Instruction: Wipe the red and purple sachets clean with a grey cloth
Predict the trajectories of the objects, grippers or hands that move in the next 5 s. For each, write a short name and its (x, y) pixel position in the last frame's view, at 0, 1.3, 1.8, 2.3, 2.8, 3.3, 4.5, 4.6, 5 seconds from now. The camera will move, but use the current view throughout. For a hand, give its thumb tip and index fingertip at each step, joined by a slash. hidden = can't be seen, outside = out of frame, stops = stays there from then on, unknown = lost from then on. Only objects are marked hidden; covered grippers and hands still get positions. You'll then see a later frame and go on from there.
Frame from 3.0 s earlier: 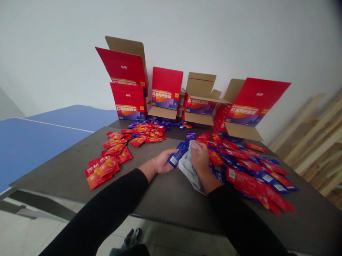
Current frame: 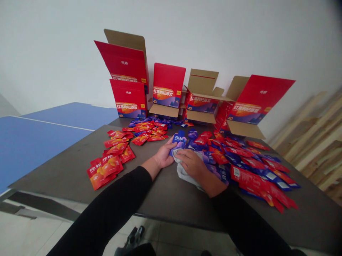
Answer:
purple sachet: (178, 144) (192, 136) hidden hidden hidden hidden hidden hidden hidden
purple sachet: hidden hidden hidden hidden hidden (180, 124) (177, 144) stops
left hand: (178, 144)/(178, 134) (192, 139)/(191, 137) (209, 138)/(207, 138) (184, 125)/(183, 127) (177, 121)/(176, 122) (180, 122)/(179, 120) (173, 139)/(183, 140) (174, 141)/(182, 142) (176, 141)/(185, 146)
right hand: (182, 160)/(174, 157) (181, 159)/(181, 160) (180, 159)/(179, 159) (180, 160)/(180, 161) (179, 163)/(179, 163) (180, 162)/(179, 163) (185, 153)/(182, 151) (184, 154)/(180, 152) (178, 162)/(171, 161)

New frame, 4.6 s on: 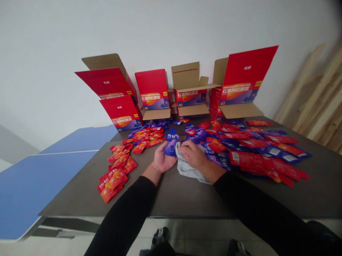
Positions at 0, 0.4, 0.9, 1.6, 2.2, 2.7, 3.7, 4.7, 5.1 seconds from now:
purple sachet: (172, 144) (174, 144) (178, 151) (172, 147) (176, 156) (178, 155) (169, 141) (178, 149) (178, 153)
left hand: (168, 142)/(176, 141) (170, 141)/(179, 144) (175, 144)/(180, 147) (168, 140)/(177, 143) (176, 143)/(182, 151) (181, 157)/(183, 152) (167, 142)/(167, 135) (176, 144)/(178, 144) (179, 152)/(183, 144)
right hand: (181, 152)/(176, 151) (177, 161)/(170, 161) (187, 148)/(178, 144) (180, 158)/(170, 157) (181, 151)/(173, 149) (190, 143)/(185, 138) (183, 147)/(182, 141) (180, 153)/(174, 152) (188, 146)/(179, 143)

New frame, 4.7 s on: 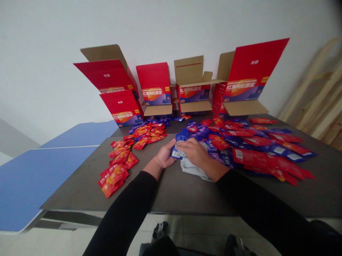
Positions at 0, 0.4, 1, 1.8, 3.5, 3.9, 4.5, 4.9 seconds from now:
purple sachet: (180, 145) (180, 150) (173, 144) (177, 154) hidden (211, 134) stops
left hand: (178, 141)/(180, 141) (181, 148)/(185, 140) (169, 136)/(180, 138) (177, 137)/(187, 146) unknown
right hand: (182, 150)/(175, 149) (190, 142)/(181, 139) (183, 151)/(174, 152) (183, 147)/(176, 146) (180, 153)/(175, 149) (181, 154)/(174, 153) (186, 150)/(178, 146) (186, 149)/(180, 145)

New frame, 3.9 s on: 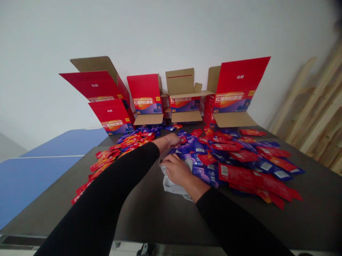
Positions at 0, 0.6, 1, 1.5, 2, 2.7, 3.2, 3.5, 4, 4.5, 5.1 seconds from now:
purple sachet: hidden hidden hidden (165, 129) (159, 143) (154, 153) (154, 155) (155, 155) (158, 158) (162, 159) (164, 170)
left hand: (182, 142)/(181, 145) (175, 133)/(171, 128) (175, 130)/(174, 128) (170, 133)/(173, 131) (159, 148)/(156, 146) (158, 152)/(160, 152) (159, 151)/(159, 149) (159, 151)/(160, 150) (156, 150)/(165, 156) (160, 153)/(170, 155) (167, 159)/(171, 162)
right hand: (167, 169)/(159, 166) (172, 164)/(164, 159) (173, 164)/(166, 159) (173, 162)/(166, 158) (173, 161)/(167, 157) (174, 159)/(169, 156) (174, 158)/(170, 156) (174, 159)/(169, 156) (164, 169)/(157, 168) (161, 173)/(152, 174) (174, 156)/(167, 151)

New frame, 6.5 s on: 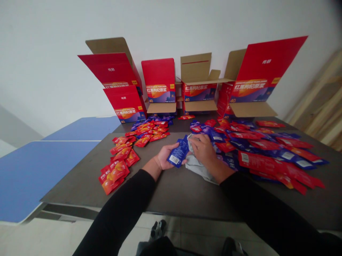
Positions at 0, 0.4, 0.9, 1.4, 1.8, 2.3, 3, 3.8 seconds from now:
purple sachet: (180, 152) (173, 142) (174, 144) (179, 143) (181, 154) (175, 149) (178, 155) (167, 144)
left hand: (180, 144)/(187, 145) (171, 139)/(175, 137) (169, 137)/(176, 135) (174, 136)/(184, 140) (180, 141)/(188, 145) (174, 137)/(183, 142) (182, 142)/(186, 146) (166, 139)/(170, 134)
right hand: (192, 143)/(186, 140) (194, 140)/(190, 135) (187, 147)/(183, 142) (180, 159)/(172, 158) (188, 146)/(181, 142) (186, 150)/(178, 148) (186, 146)/(181, 142) (186, 146)/(180, 144)

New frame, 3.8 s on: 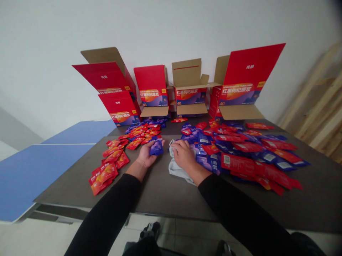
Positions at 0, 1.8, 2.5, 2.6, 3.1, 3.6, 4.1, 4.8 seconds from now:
red sachet: (179, 120) (179, 120) (180, 120) (180, 120) (175, 123) (159, 134) (159, 146) (166, 152)
left hand: (155, 142)/(160, 137) (176, 126)/(173, 124) (181, 124)/(173, 122) (181, 125)/(173, 123) (178, 125)/(171, 122) (151, 130)/(152, 134) (156, 136)/(169, 139) (167, 141)/(175, 147)
right hand: (174, 149)/(169, 147) (178, 149)/(172, 145) (179, 147)/(174, 145) (178, 147)/(174, 145) (179, 147)/(174, 144) (179, 146)/(175, 143) (172, 150)/(167, 147) (171, 155)/(163, 153)

